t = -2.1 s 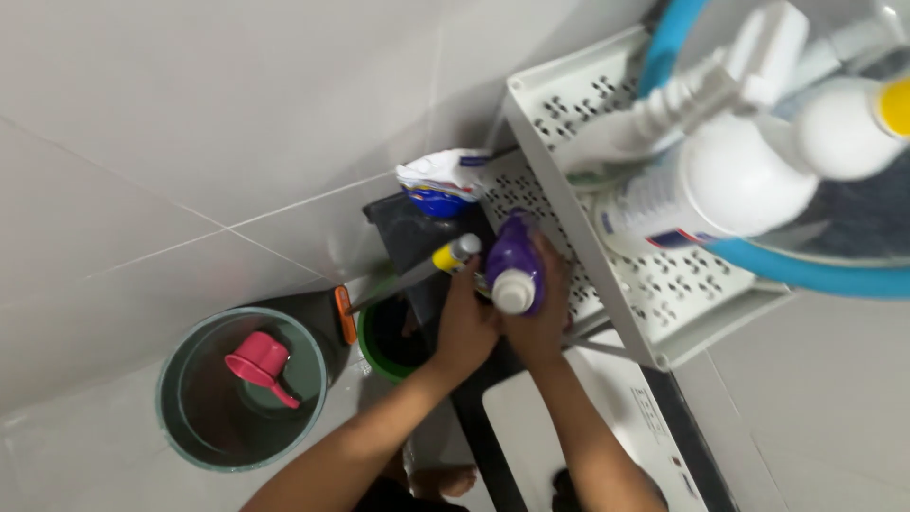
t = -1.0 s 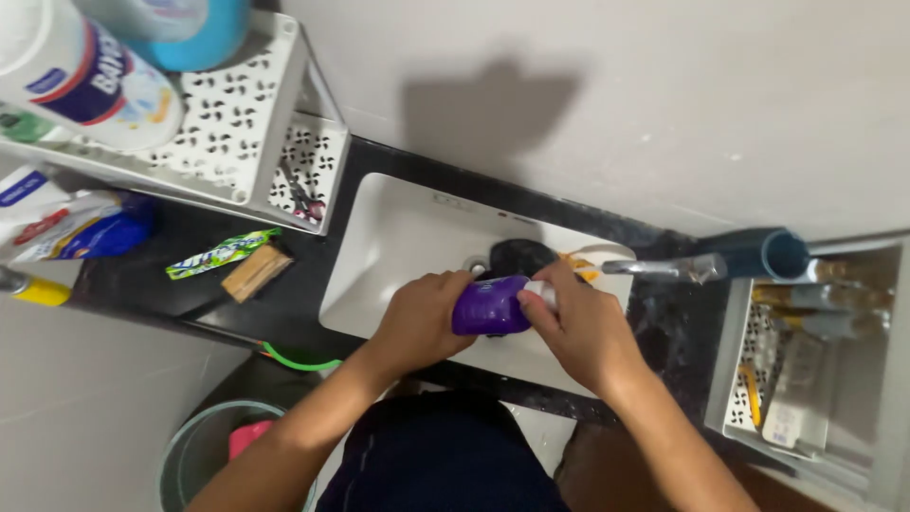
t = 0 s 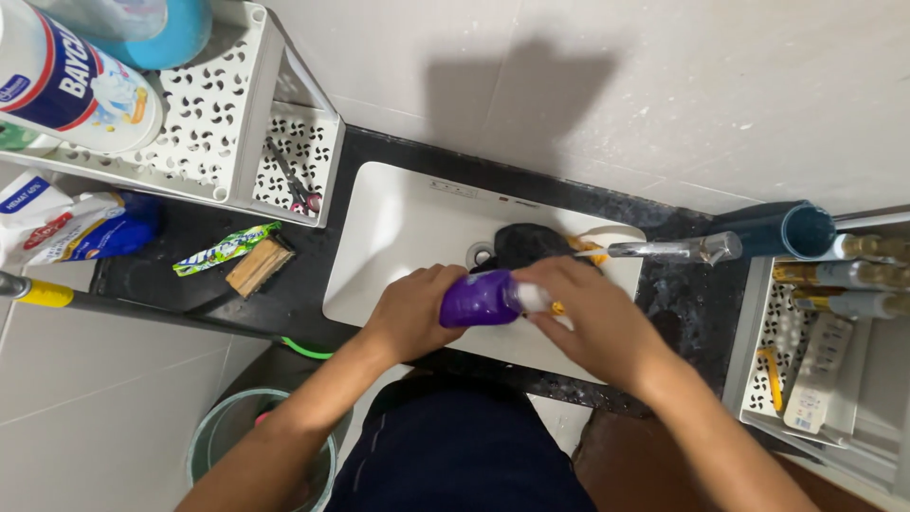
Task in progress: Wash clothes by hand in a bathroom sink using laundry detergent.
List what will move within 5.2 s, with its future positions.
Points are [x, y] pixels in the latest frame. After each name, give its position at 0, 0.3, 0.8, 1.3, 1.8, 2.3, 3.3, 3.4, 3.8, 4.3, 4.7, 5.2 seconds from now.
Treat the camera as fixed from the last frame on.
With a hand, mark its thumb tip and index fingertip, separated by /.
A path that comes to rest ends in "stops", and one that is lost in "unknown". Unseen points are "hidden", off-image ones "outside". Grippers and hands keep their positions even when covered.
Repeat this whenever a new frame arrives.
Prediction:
purple detergent bottle: [476, 299] [465, 288] [449, 262] [455, 254] [457, 252] [457, 252] [463, 250] [464, 250] [463, 249] [460, 247] [480, 269] [403, 233]
white bottle cap: [532, 296] [570, 274] [526, 282] [515, 282] [512, 283] [511, 283] [511, 282] [512, 283] [514, 282] [513, 280] [532, 289] [555, 293]
left hand: [467, 318]/[465, 278] [445, 310]/[452, 262] [426, 283]/[461, 229] [428, 276]/[467, 221] [425, 269]/[469, 220] [429, 265]/[469, 218] [437, 250]/[477, 216] [438, 250]/[478, 216] [437, 251]/[479, 216] [430, 270]/[477, 216] [454, 293]/[454, 236] [423, 253]/[389, 223]
right hand: [526, 323]/[515, 271] [552, 296]/[567, 250] [510, 303]/[526, 263] [503, 301]/[520, 263] [500, 302]/[516, 264] [499, 302]/[513, 266] [499, 302]/[512, 265] [500, 303]/[513, 265] [501, 303]/[514, 265] [500, 302]/[515, 265] [515, 310]/[532, 270] [537, 309]/[558, 278]

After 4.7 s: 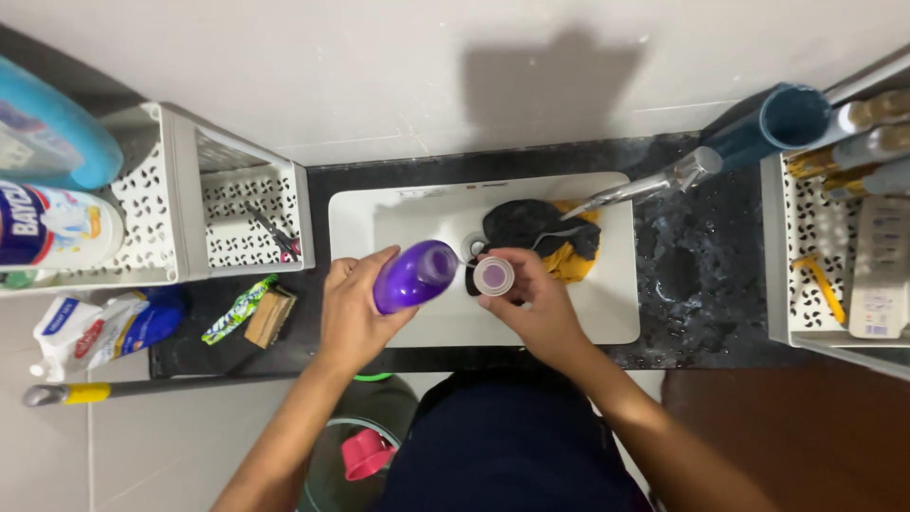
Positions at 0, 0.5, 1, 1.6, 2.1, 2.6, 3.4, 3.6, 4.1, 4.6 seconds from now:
purple detergent bottle: [411, 279] [369, 260] [371, 253] [377, 257] [383, 269] stops
white bottle cap: [493, 276] [523, 271] [583, 266] [600, 269] [612, 263] [648, 282] [641, 285] [638, 275] [627, 254] [587, 240]
dark grey garment with light trim: [533, 226] [533, 226] [533, 226] [533, 226] [533, 226] [531, 227] [464, 231] [470, 227] [543, 243] [561, 255]
yellow garment: [570, 257] [570, 257] [570, 257] [570, 257] [570, 257] [582, 249] [484, 237] [493, 240] [463, 236] [463, 236]
black garment: hidden [492, 282] [492, 282] [492, 282] [492, 282] [492, 282] [482, 284] [459, 273] stops
left hand: [417, 304]/[396, 251] [404, 269]/[366, 251] [404, 261]/[372, 252] [406, 266]/[377, 254] [412, 288]/[387, 284] [569, 279]/[580, 220] [489, 259]/[468, 210] [480, 247]/[470, 208] [524, 223]/[533, 213] [544, 232]/[572, 230]
right hand: [481, 303]/[489, 257] [511, 293]/[525, 256] [567, 285]/[589, 251] [584, 288]/[608, 254] [597, 281]/[621, 250] [631, 300]/[657, 270] [624, 304]/[646, 273] [621, 295]/[642, 264] [612, 274]/[632, 238] [583, 259]/[592, 219]

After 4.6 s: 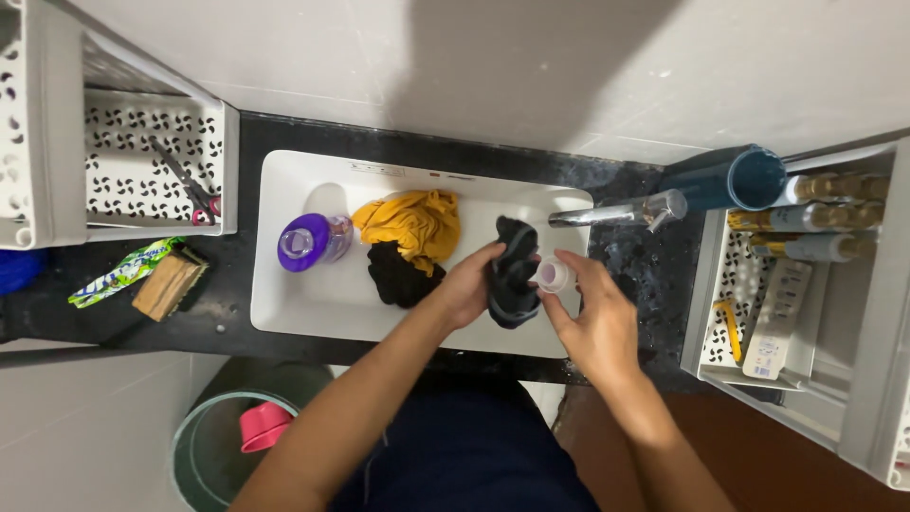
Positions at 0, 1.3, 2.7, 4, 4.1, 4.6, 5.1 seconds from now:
white bottle cap: [552, 274] [561, 266] [631, 274] stops
dark grey garment with light trim: [513, 272] [510, 270] [451, 243] [496, 246] [492, 251] [468, 247] [474, 265]
left hand: [501, 244]/[529, 246] [494, 231]/[531, 236] [445, 243]/[454, 220] [474, 266]/[483, 257] [471, 261]/[479, 253] [463, 252]/[475, 258] [466, 254]/[474, 268]
right hand: [542, 292]/[560, 252] [543, 284]/[568, 246] [507, 233]/[495, 241] [518, 214]/[513, 219] [511, 220]/[505, 226] [485, 244]/[484, 254] [536, 205]/[530, 225]

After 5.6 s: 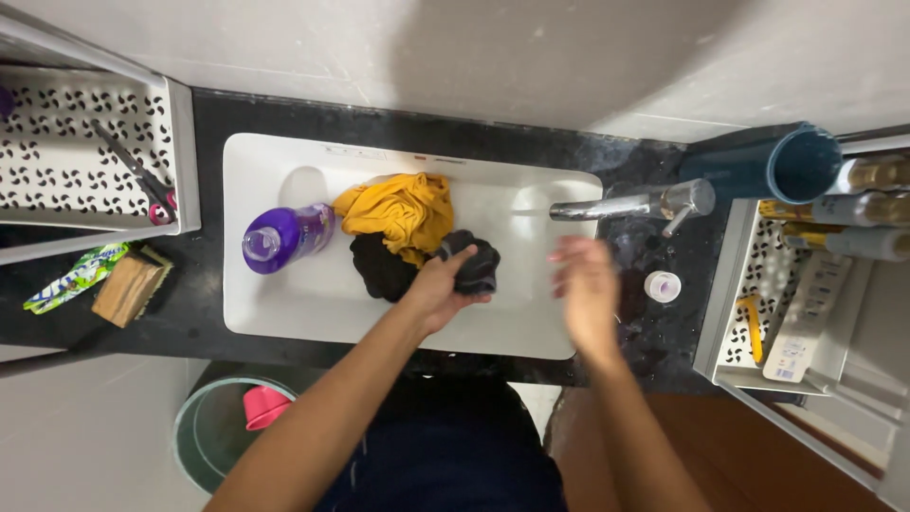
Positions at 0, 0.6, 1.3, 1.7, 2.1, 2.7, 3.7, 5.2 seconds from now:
dark grey garment with light trim: [471, 263] [489, 252] [496, 257] [486, 240] [467, 260] [477, 247] [479, 259] [480, 246]
left hand: [472, 247]/[477, 250] [486, 237]/[503, 251] [499, 289]/[479, 282] [468, 252]/[466, 262] [473, 242]/[484, 255] [479, 240]/[485, 256] [473, 245]/[489, 257] [488, 258]/[496, 274]
right hand: [580, 247]/[556, 244] [484, 252]/[492, 254] [535, 215]/[519, 222] [510, 248]/[507, 232] [469, 247]/[478, 266] [458, 255]/[464, 272] [462, 273]/[468, 271] [490, 240]/[498, 246]

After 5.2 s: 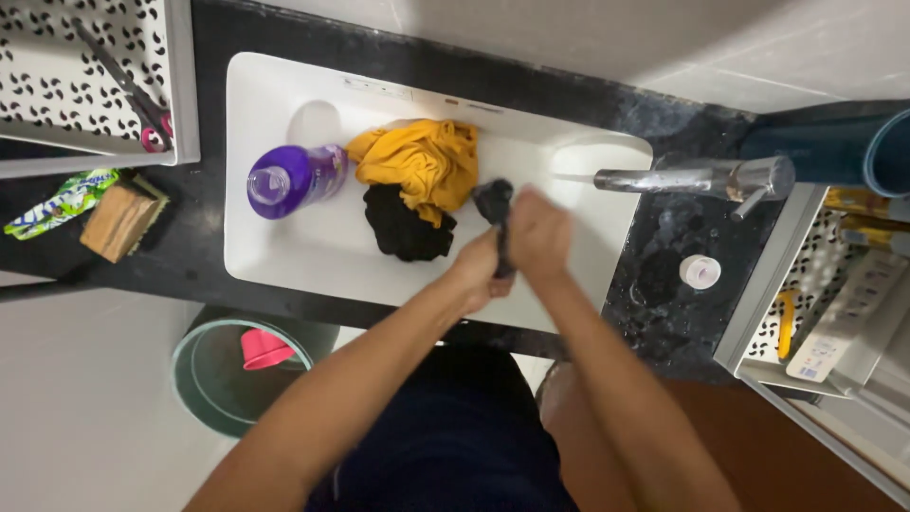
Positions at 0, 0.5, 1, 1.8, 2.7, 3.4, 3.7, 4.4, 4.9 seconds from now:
dark grey garment with light trim: [499, 219] [492, 218] [502, 242] [528, 219] [510, 252] [501, 227] [498, 256] [519, 210] [522, 227]
left hand: [508, 232]/[515, 251] [500, 222]/[519, 232] [499, 220]/[516, 233] [528, 242]/[522, 230] [522, 242]/[526, 255] [490, 200]/[510, 217] [500, 224]/[506, 239] [519, 240]/[511, 241] [469, 211]/[470, 214]
right hand: [511, 213]/[518, 220] [495, 215]/[508, 204] [488, 225]/[493, 234] [527, 205]/[530, 216] [530, 197]/[527, 219] [493, 239]/[501, 229] [494, 228]/[499, 243] [534, 226]/[542, 215] [584, 224]/[576, 226]

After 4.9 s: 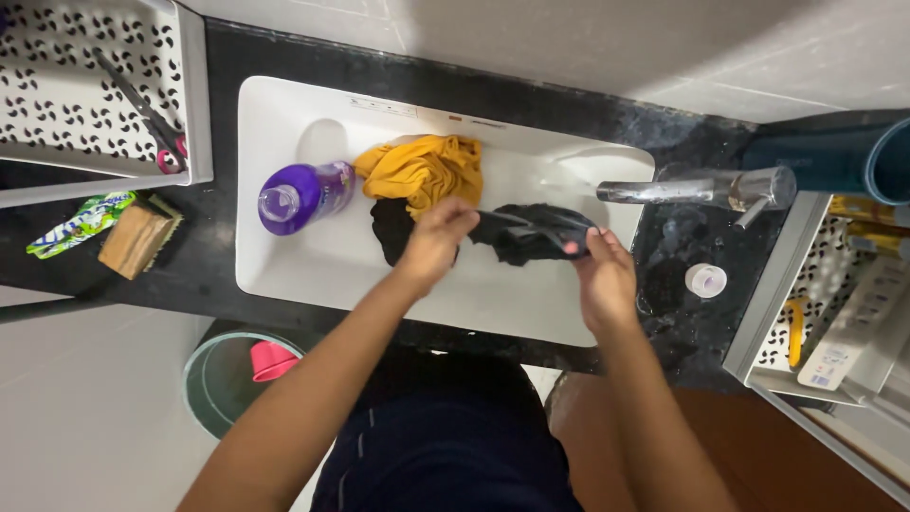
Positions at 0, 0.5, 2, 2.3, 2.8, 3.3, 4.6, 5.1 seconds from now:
dark grey garment with light trim: [528, 233] [528, 243] [496, 246] [478, 236] [525, 225] [488, 226] [524, 222] [501, 232]
left hand: [475, 218]/[476, 221] [507, 247]/[511, 237] [406, 290]/[406, 268] [391, 273]/[386, 258] [473, 243]/[468, 225] [498, 209]/[519, 237] [509, 243]/[499, 258] [504, 219]/[519, 229]
right hand: [589, 229]/[582, 232] [524, 254]/[543, 224] [574, 302]/[586, 293] [568, 280]/[576, 275] [584, 230]/[588, 227] [471, 280]/[486, 284] [549, 209]/[562, 200] [507, 225]/[512, 233]

